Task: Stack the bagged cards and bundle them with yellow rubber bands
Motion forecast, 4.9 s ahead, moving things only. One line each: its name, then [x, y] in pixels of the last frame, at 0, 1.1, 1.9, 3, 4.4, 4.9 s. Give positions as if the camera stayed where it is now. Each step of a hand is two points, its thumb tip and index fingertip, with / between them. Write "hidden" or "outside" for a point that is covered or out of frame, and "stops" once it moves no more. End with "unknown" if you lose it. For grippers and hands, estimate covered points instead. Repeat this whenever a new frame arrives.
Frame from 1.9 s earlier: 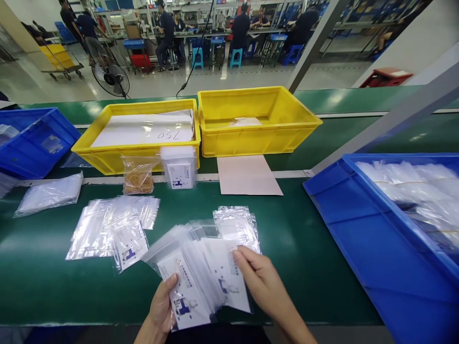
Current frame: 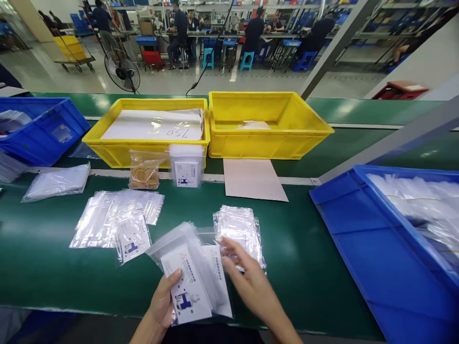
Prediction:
left hand: [183, 272]/[188, 264] [183, 269]/[190, 263] [181, 269]/[185, 264] [182, 264]/[182, 253] [187, 267]/[189, 257] [188, 265]/[191, 260]
right hand: [229, 250]/[226, 241] [219, 257]/[219, 268] [263, 236]/[263, 222] [256, 237]/[253, 224] [235, 251]/[225, 247] [228, 255]/[218, 256]

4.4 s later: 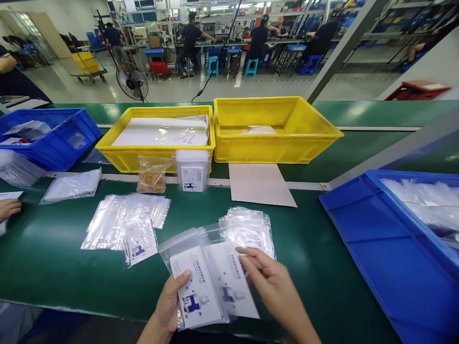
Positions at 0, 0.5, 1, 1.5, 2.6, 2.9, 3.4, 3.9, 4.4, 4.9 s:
stack of bagged cards: [196, 280] [200, 280] [199, 280] [199, 278] [200, 278] [193, 277] [190, 278] [186, 276] [252, 249] [246, 252]
left hand: [194, 271]/[195, 261] [195, 269]/[197, 264] [196, 268]/[198, 260] [196, 267]/[198, 260] [197, 270]/[199, 259] [193, 268]/[194, 258] [190, 270]/[191, 260] [187, 266]/[189, 257] [239, 244]/[226, 227] [251, 248]/[234, 232]
right hand: [241, 256]/[232, 252] [235, 260]/[225, 261] [226, 262]/[229, 284] [246, 251]/[246, 238] [227, 266]/[222, 269] [260, 249]/[256, 245] [259, 248]/[255, 245] [256, 246]/[251, 253] [276, 240]/[286, 233] [255, 237]/[255, 232]

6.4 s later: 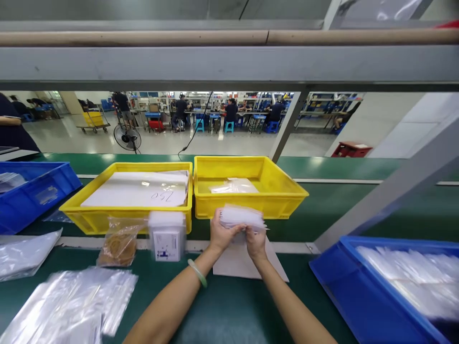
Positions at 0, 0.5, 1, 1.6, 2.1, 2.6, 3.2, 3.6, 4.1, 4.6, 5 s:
stack of bagged cards: [167, 237] [167, 237] [168, 236] [162, 315] outside outside outside outside outside outside outside
left hand: [245, 225]/[230, 213] [208, 252]/[197, 230] [169, 239]/[160, 225] [157, 310]/[171, 304] outside outside outside outside outside outside outside
right hand: [246, 222]/[243, 212] [243, 224]/[254, 213] [169, 239]/[175, 228] [173, 331]/[169, 293] outside outside outside outside/[236, 338] outside/[238, 340] outside outside

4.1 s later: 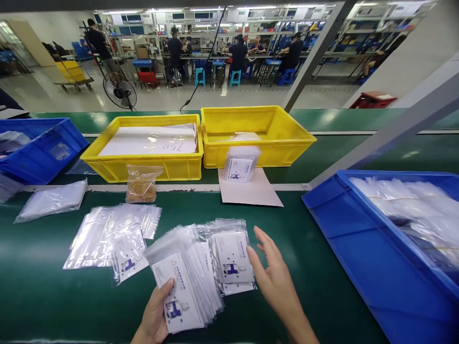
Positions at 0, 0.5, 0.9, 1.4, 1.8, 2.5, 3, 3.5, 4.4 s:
right hand: [247, 249]/[244, 233] [246, 250]/[242, 236] [251, 246]/[246, 246] [245, 245]/[242, 238] [239, 249]/[234, 260] [241, 248]/[241, 233] [234, 250]/[238, 261] [229, 258]/[219, 259] [215, 271]/[211, 279]

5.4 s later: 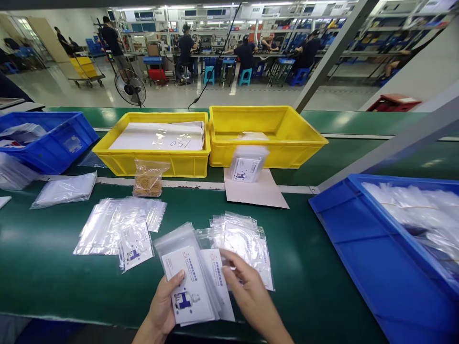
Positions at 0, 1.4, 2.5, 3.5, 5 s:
stack of bagged cards: [191, 277] [196, 277] [190, 277] [186, 276] [172, 277]
left hand: [185, 270]/[187, 258] [194, 268]/[195, 256] [185, 267]/[182, 253] [184, 269]/[183, 257] [173, 268]/[173, 255]
right hand: [229, 261]/[225, 251] [230, 255]/[220, 249] [245, 250]/[244, 234] [244, 248]/[243, 233] [234, 247]/[229, 259]

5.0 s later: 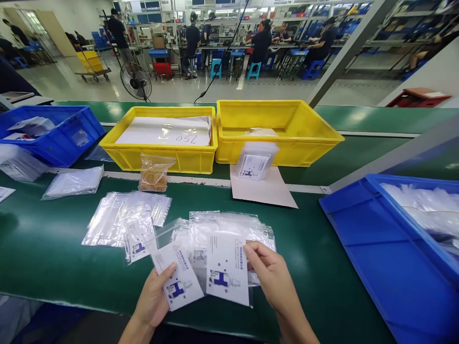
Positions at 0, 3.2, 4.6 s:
stack of bagged cards: [255, 161] [255, 161] [243, 177]
stack of bagged cards: [176, 270] [224, 255] hidden
left hand: [178, 263]/[177, 249] [223, 292]/[189, 222] unknown
right hand: [240, 244]/[235, 256] [242, 302]/[254, 228] [239, 193]/[240, 188]

